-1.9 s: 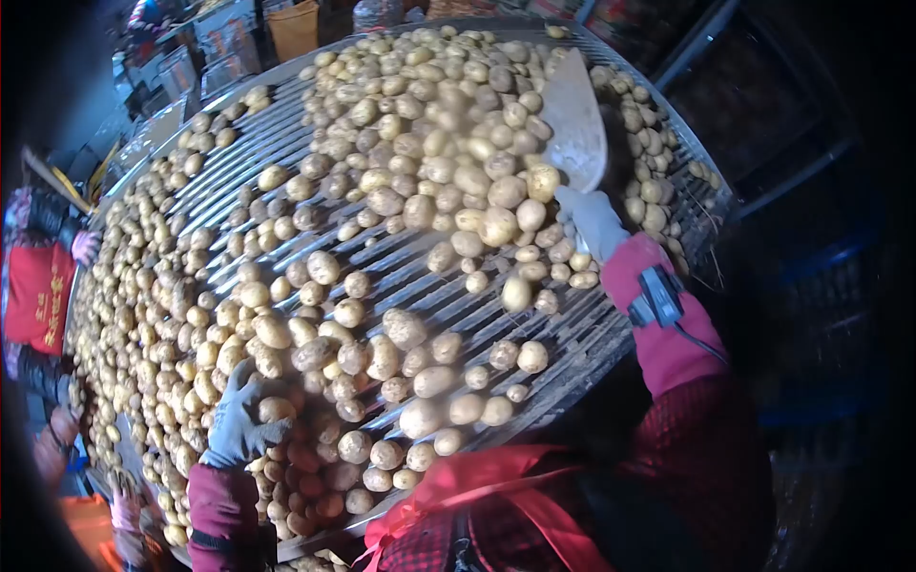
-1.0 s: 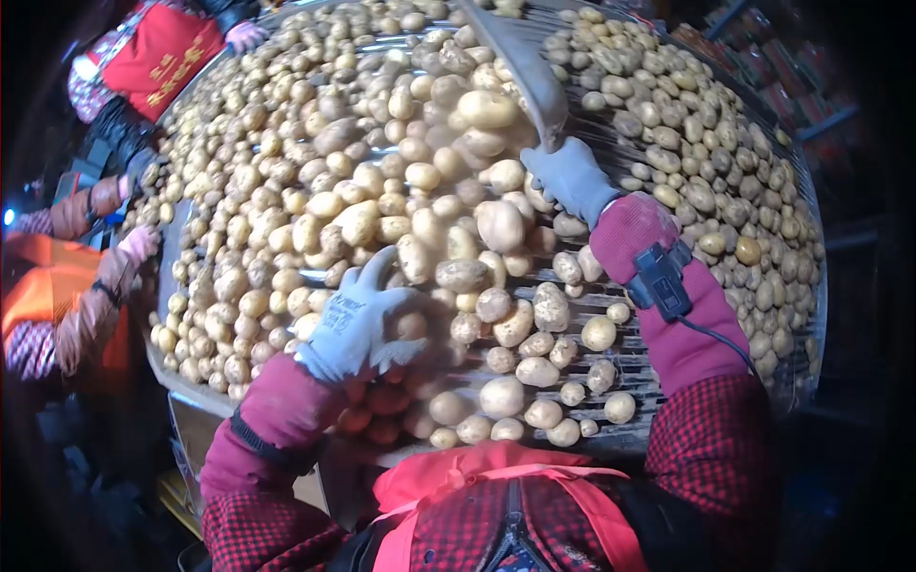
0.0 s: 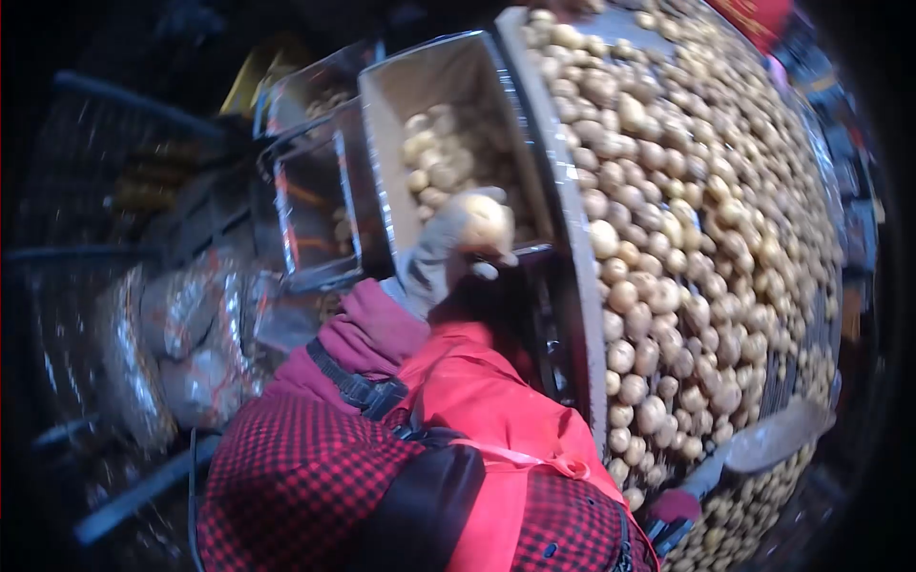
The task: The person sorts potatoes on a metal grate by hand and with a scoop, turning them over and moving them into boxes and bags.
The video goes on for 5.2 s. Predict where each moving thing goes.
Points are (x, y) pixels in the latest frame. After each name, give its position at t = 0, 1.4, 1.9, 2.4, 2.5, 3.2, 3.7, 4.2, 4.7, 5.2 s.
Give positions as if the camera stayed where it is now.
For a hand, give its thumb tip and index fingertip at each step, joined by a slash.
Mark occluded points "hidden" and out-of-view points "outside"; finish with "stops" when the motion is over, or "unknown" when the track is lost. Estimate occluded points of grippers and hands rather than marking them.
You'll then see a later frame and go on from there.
metal scoop: (773, 438) (771, 432) (768, 425) (762, 429) (760, 432) (767, 428) (777, 427) (766, 417) (727, 529) (730, 514)
blemished yellow potato: hidden hidden hidden hidden hidden (679, 133) (285, 222) hidden hidden hidden
smooth yellow potato: hidden hidden hidden hidden hidden (639, 184) (310, 251) hidden hidden hidden
left hand: (445, 209)/(492, 205) (288, 250)/(275, 233) (735, 255)/(771, 246) (787, 267)/(802, 270) (788, 271)/(803, 292) (681, 145)/(677, 124) (285, 214)/(285, 211) (456, 103)/(440, 64) (737, 413)/(762, 416) (742, 385)/(752, 379)
right hand: (727, 440)/(713, 438) (729, 435)/(721, 440) (718, 429)/(710, 433) (717, 429)/(710, 436) (716, 429)/(709, 437) (723, 432)/(712, 435) (729, 427)/(721, 435) (719, 428)/(718, 429) (693, 510)/(681, 503) (690, 500)/(682, 493)

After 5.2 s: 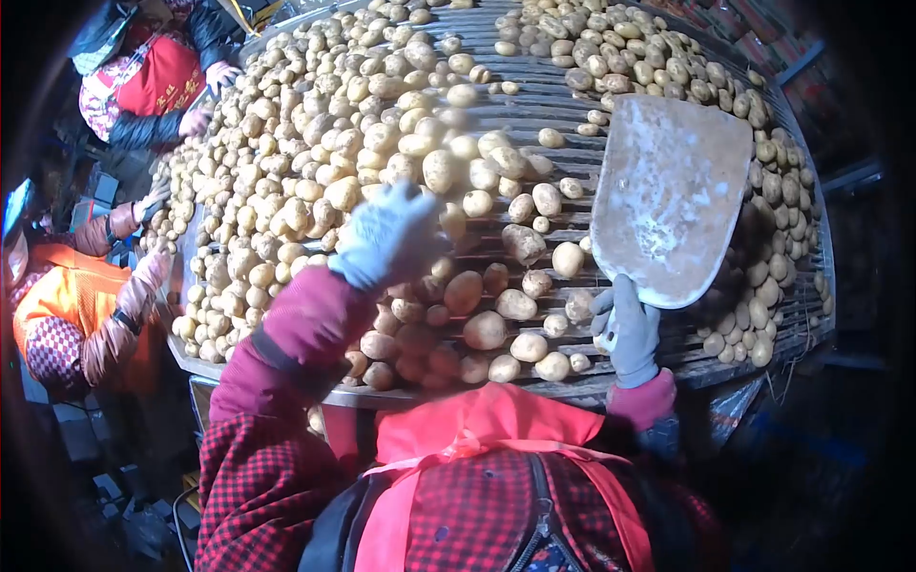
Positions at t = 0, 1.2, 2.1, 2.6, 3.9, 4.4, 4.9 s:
metal scoop: (667, 200) (666, 190) (655, 181) (551, 138) (551, 192) (548, 175) (521, 178)
oval scabbed potato: hidden hidden (221, 199) (259, 499) hidden hidden hidden
pale tan potato: hidden hidden (237, 254) (285, 510) hidden hidden hidden
left hand: (444, 234)/(442, 214) (424, 62)/(435, 52) (214, 223)/(217, 202) (249, 514)/(250, 499) (311, 239)/(300, 196) (258, 191)/(248, 172) (345, 181)/(331, 169)
right hand: (618, 280)/(608, 287) (625, 255)/(611, 270) (623, 248)/(605, 275) (550, 270)/(548, 236) (528, 271)/(510, 312) (526, 260)/(513, 287) (508, 260)/(495, 292)

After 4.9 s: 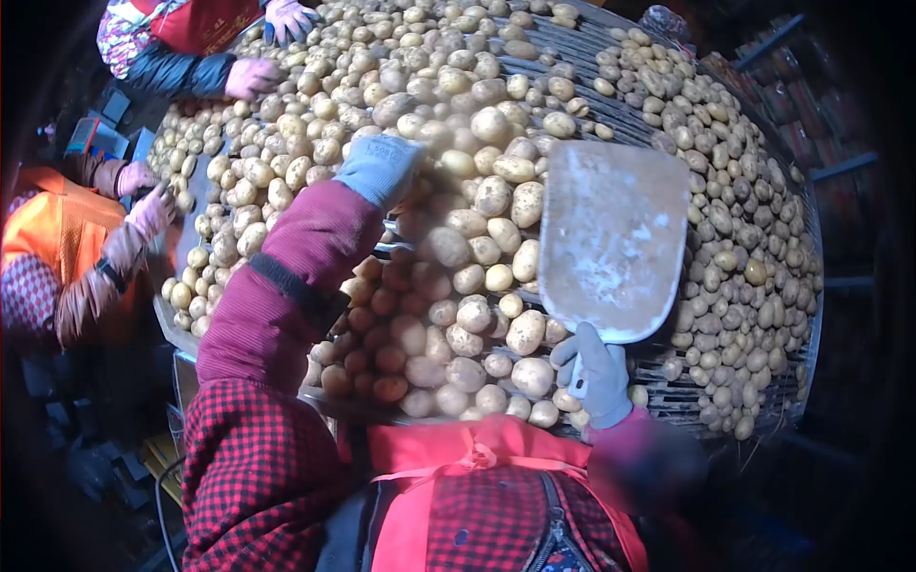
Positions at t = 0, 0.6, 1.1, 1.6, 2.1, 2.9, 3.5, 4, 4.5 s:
metal scoop: (613, 240) (662, 208) (651, 171) (647, 169) (647, 169) (647, 169) (647, 169) (647, 169) (639, 168)
small yellow potato: hidden (645, 190) (640, 161) hidden hidden hidden hidden hidden hidden
left hand: (424, 180)/(409, 161) (573, 140)/(573, 109) (498, 254)/(505, 225) (439, 245)/(452, 214) (401, 248)/(407, 223) (412, 336)/(421, 315) (407, 211)/(403, 198) (432, 309)/(422, 291) (559, 215)/(547, 196)
right hand: (589, 322)/(563, 346) (650, 278)/(625, 283) (658, 222)/(625, 217) (496, 288)/(509, 238) (411, 334)/(412, 282) (463, 211)/(469, 188) (458, 219)/(462, 212) (548, 240)/(497, 246) (675, 160)/(668, 142)

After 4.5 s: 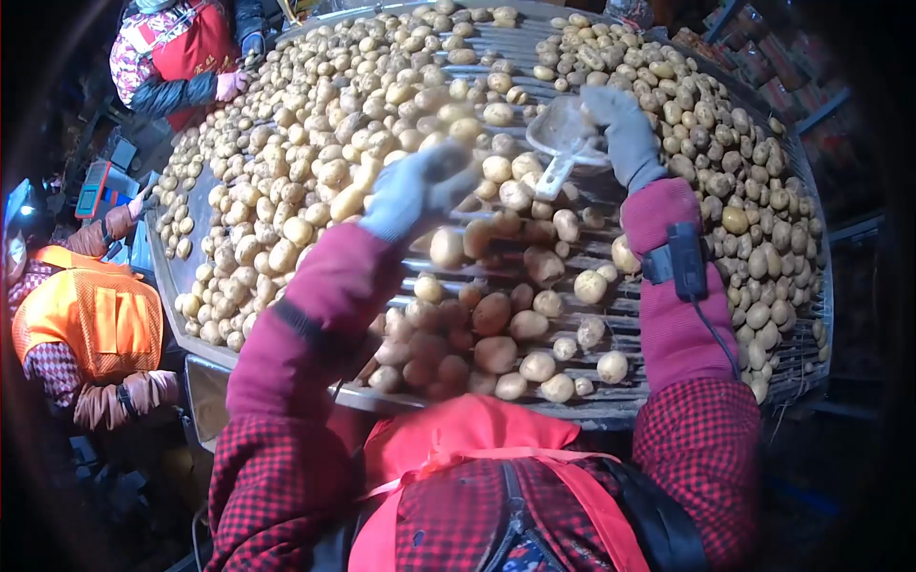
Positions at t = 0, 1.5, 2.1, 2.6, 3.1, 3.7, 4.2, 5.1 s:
metal scoop: (570, 133) (556, 118) stops
left hand: (471, 179)/(464, 168) (291, 267)/(287, 240) (273, 232)/(266, 203) (266, 224)/(263, 209) (324, 251)/(317, 221) (297, 228)/(291, 216) (278, 211)/(283, 197) (274, 206)/(276, 189)
right hand: (587, 109)/(580, 97) (375, 253)/(361, 232) (329, 250)/(325, 231) (332, 267)/(335, 245) (358, 251)/(355, 240) (393, 218)/(371, 224) (399, 212)/(374, 221) (399, 203)/(368, 212)

